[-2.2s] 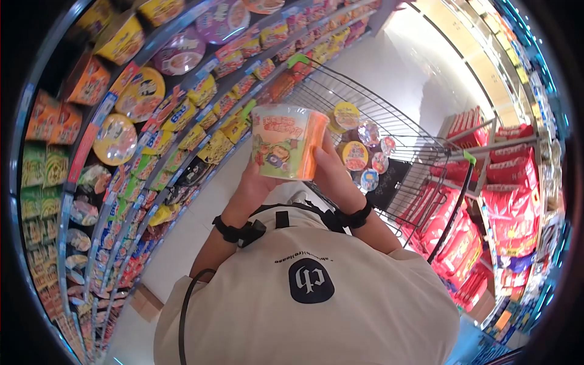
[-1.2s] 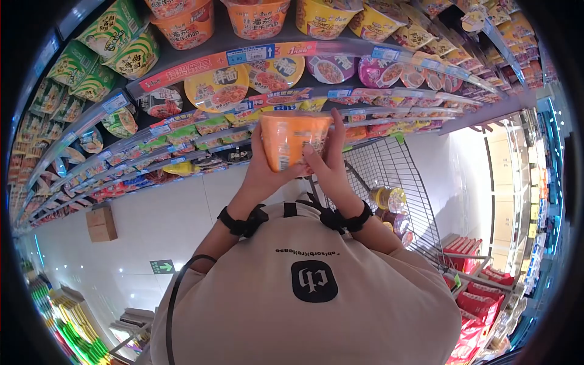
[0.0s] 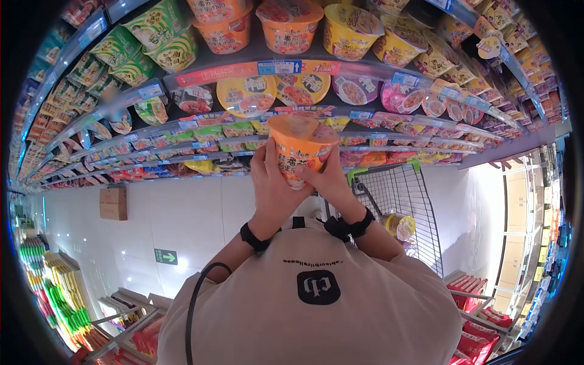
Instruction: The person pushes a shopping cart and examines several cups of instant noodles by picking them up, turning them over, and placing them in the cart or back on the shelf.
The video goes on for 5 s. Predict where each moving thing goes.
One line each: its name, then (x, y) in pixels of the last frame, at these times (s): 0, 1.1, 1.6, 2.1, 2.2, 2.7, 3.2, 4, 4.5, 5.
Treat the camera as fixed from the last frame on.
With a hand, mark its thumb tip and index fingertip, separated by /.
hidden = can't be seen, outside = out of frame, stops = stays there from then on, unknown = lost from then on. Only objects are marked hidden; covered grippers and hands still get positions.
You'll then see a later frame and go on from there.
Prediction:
orange instant noodle cup: (302, 148) outside outside outside stops
wire shopping cart with green corners: (401, 219) (401, 219) (401, 219) (404, 241) (397, 251) (403, 274) (401, 270) (409, 248) (408, 248) (435, 240)
left hand: (311, 179)/(269, 140) (236, 238)/(232, 234) (237, 243)/(235, 240) (239, 231)/(237, 229) (233, 230)/(232, 229) (302, 182)/(301, 180) (356, 204)/(350, 193) (381, 205)/(376, 196) (387, 203)/(376, 190) (467, 202)/(464, 201)
right hand: (297, 171)/(318, 136) outside outside (338, 223)/(348, 212) (352, 257)/(364, 250) (358, 311)/(371, 311) (363, 310)/(371, 306) (383, 302)/(385, 300) (398, 295)/(404, 292) (477, 249)/(478, 246)

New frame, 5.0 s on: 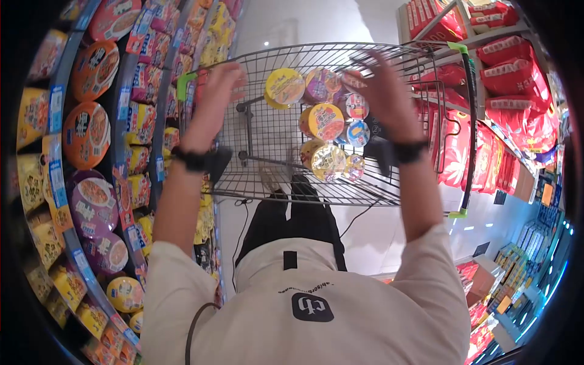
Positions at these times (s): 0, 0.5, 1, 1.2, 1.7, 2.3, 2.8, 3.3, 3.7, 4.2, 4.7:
yellow instant noodle cup: (285, 88) (283, 82) (279, 92) (285, 121) (256, 142) (171, 295) (168, 339) (164, 331) (162, 337) (168, 340) (168, 342)
left hand: (235, 70)/(239, 66) (274, 79)/(272, 81) (263, 93)/(262, 90) (261, 120)/(265, 115) (228, 156)/(232, 142) (182, 316)/(164, 292) (176, 343)/(156, 329) (176, 332)/(157, 323) (168, 341)/(157, 324) (170, 348)/(159, 333) (170, 349)/(160, 335)
right hand: (365, 65)/(360, 48) (301, 84)/(306, 79) (292, 93)/(304, 85) (305, 114)/(308, 99) (276, 128)/(268, 117) (209, 314)/(163, 275) (172, 350)/(140, 323) (167, 346)/(146, 319) (169, 349)/(140, 323) (173, 349)/(156, 325) (172, 349)/(157, 327)

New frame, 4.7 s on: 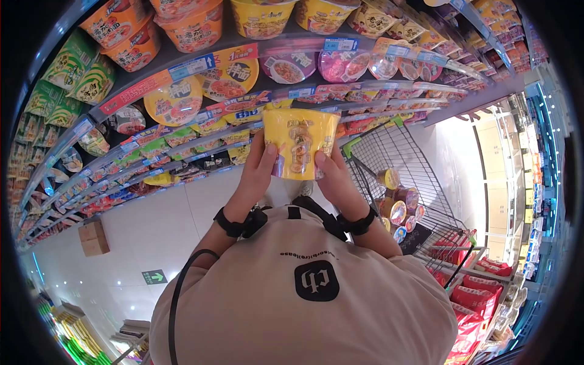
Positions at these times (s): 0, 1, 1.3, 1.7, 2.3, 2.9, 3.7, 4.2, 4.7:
left hand: (272, 143)/(273, 127) (278, 146)/(265, 122) (292, 150)/(268, 118) (268, 149)/(274, 138) (259, 139)/(261, 123) (260, 143)/(263, 123) (252, 143)/(279, 135) (242, 138)/(286, 135) (276, 144)/(262, 118)
right hand: (316, 153)/(313, 128) (318, 148)/(315, 130) (314, 147)/(332, 117) (322, 145)/(318, 121) (312, 149)/(324, 120) (309, 152)/(326, 120) (288, 181)/(327, 116) (298, 181)/(333, 115) (316, 150)/(331, 119)

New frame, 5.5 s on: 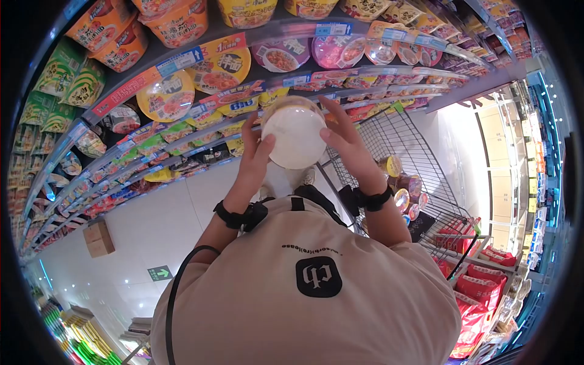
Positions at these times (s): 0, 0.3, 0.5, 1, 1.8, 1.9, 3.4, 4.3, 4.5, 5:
yellow instant noodle cup: (294, 132) (296, 127) (296, 128) (291, 127) (290, 134) (290, 140) (300, 139) (310, 100) (315, 10) outside
left hand: (272, 136)/(257, 114) (273, 135)/(260, 115) (275, 136)/(260, 117) (269, 135)/(256, 117) (284, 171)/(249, 100) (281, 167)/(248, 100) (255, 129)/(260, 112) (256, 115)/(262, 88) (284, 124)/(281, 112) (243, 178)/(243, 178)
right hand: (318, 133)/(319, 103) (317, 130)/(321, 100) (317, 129)/(320, 100) (311, 127)/(314, 98) (305, 163)/(322, 97) (304, 164)/(318, 103) (303, 189)/(330, 103) (305, 146)/(318, 91) (308, 57)/(334, 3) outside

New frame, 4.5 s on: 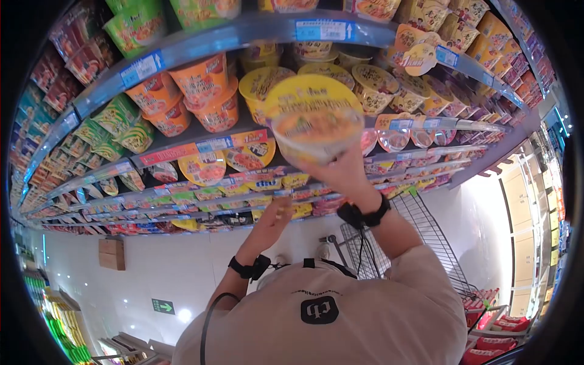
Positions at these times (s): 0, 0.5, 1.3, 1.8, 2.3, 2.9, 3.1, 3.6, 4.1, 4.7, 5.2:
yellow instant noodle cup: (315, 120) (270, 64) (272, 76) stops
yellow instant noodle cup: (404, 248) (404, 248) (404, 248) (404, 248) (404, 248) (405, 247) (393, 243) (396, 245) (408, 284) (427, 289) (412, 265)
left hand: (288, 213)/(289, 201) (256, 247)/(257, 246) (269, 242)/(269, 243) (319, 257)/(317, 251) (400, 259)/(400, 257) (408, 239)/(406, 235) (401, 244)/(403, 238) (416, 240)/(414, 235) (428, 281)/(436, 266) (450, 281)/(447, 284) (423, 287)/(433, 245)
right hand: (299, 170)/(327, 116) (264, 83)/(304, 42) (315, 186)/(325, 162) (365, 289)/(375, 278) (411, 288)/(414, 283) (422, 252)/(420, 249) (409, 250)/(410, 253) (412, 254)/(409, 261) (432, 288)/(426, 292) (441, 312)/(464, 302) (437, 285)/(448, 271)

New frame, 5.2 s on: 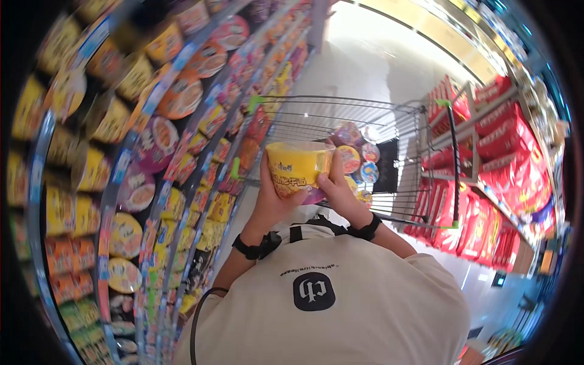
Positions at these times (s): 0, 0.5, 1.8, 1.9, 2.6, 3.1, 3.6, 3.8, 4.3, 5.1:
yellow instant noodle cup: (298, 169) (230, 196) (199, 208) (196, 213) (196, 215) (199, 219) (206, 211) (193, 205) (204, 217) (210, 216)
left hand: (306, 193)/(266, 149) (215, 228)/(184, 200) (194, 227)/(168, 228) (197, 225)/(170, 228) (196, 227)/(171, 228) (214, 236)/(159, 241) (191, 246)/(163, 234) (186, 239)/(166, 232) (181, 247)/(172, 235) (181, 235)/(175, 229)
right hand: (315, 177)/(328, 142) (213, 210)/(226, 171) (193, 211)/(184, 183) (198, 216)/(183, 180) (204, 231)/(182, 184) (217, 242)/(179, 191) (199, 204)/(190, 214) (197, 215)/(189, 205) (195, 208)/(186, 201) (188, 201)/(191, 194)

